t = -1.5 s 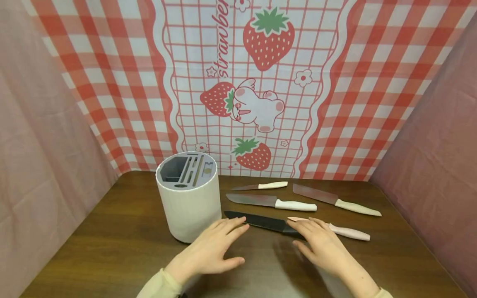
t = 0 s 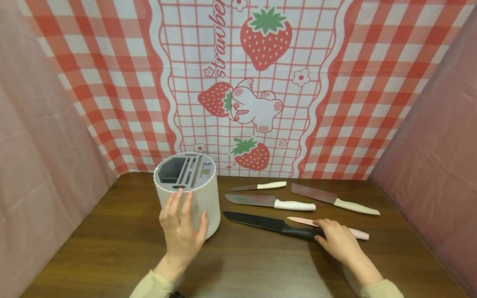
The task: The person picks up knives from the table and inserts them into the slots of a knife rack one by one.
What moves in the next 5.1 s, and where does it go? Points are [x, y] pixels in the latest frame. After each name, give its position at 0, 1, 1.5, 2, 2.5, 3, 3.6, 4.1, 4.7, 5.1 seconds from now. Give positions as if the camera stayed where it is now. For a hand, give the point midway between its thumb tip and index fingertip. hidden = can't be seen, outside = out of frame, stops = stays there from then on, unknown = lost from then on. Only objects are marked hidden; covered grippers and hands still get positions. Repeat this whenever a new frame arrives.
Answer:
black knife: [274, 224] [274, 224] [274, 225] [276, 224] [275, 220] [275, 216] [274, 209] [272, 201] [270, 196] [269, 193]
left hand: [201, 201] [181, 194] stops
right hand: [317, 228] [321, 235] [322, 234] [321, 230] [320, 225] [320, 219] [318, 205] [312, 191] [306, 179] [303, 173]

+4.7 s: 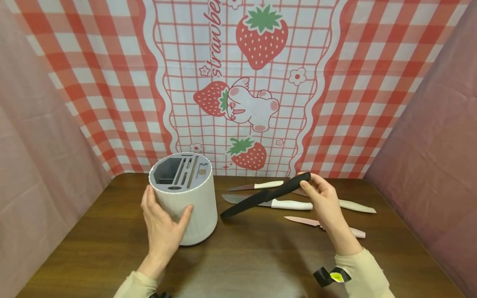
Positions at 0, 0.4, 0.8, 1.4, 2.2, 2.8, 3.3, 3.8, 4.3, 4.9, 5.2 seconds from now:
right hand: [303, 178] [300, 173] [298, 169] [293, 164] [286, 159] [275, 156] [270, 157] [267, 159] stops

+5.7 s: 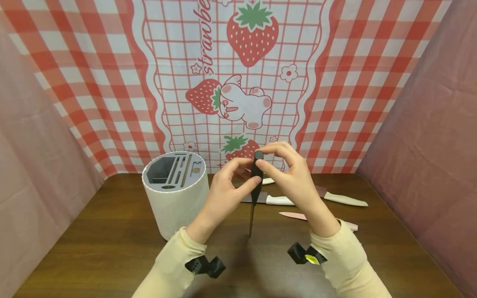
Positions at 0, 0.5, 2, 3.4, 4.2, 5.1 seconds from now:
black knife: [255, 194] [253, 195] [238, 194] [209, 175] [173, 157] [132, 146]
left hand: [262, 171] [261, 171] [240, 170] [194, 155] [140, 140] [88, 132]
right hand: [262, 158] [266, 159] [311, 182] [331, 216] [342, 224] [350, 226]

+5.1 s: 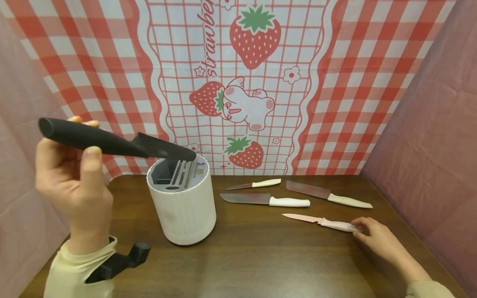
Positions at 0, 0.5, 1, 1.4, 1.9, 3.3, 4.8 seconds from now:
black knife: [138, 147] [131, 150] [135, 149] [137, 151] [139, 156] [162, 151] [173, 155]
left hand: [96, 133] [93, 136] [101, 139] [106, 140] [111, 141] [149, 126] [169, 134]
right hand: [354, 227] [356, 227] [356, 226] [357, 227] [357, 227] [359, 227] [361, 208]

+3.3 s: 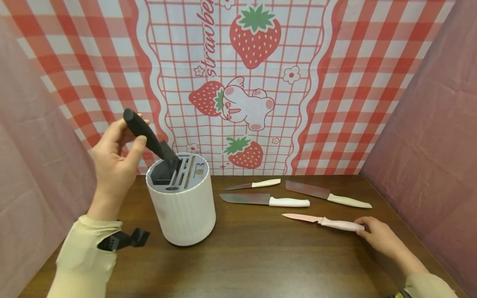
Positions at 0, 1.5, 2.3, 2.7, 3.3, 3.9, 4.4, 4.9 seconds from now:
black knife: [162, 151] [173, 155] [175, 156] stops
small pink knife: [323, 221] [323, 212] [322, 209] [322, 209] [322, 209] [322, 209] [320, 208] [317, 205]
left hand: [149, 126] [168, 135] [174, 136] [172, 134] [173, 134] [170, 136] [168, 136] [176, 139]
right hand: [359, 227] [361, 208] [358, 205] [358, 204] [358, 205] [357, 205] [355, 202] [349, 197]

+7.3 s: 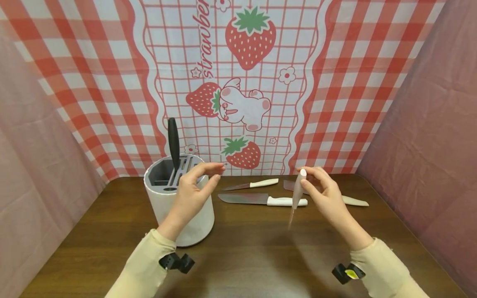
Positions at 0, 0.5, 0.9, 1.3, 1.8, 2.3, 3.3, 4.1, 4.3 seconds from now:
small pink knife: [296, 199] [286, 203] [276, 200] [267, 200] [258, 198] [255, 198] [243, 194] [226, 182] [222, 179]
left hand: [227, 171] [238, 178] [251, 185] [261, 188] [263, 191] [262, 191] [251, 186] [233, 173] [227, 170]
right hand: [304, 175] [293, 173] [286, 175] [278, 176] [267, 177] [264, 178] [271, 182] [280, 190] [282, 191]

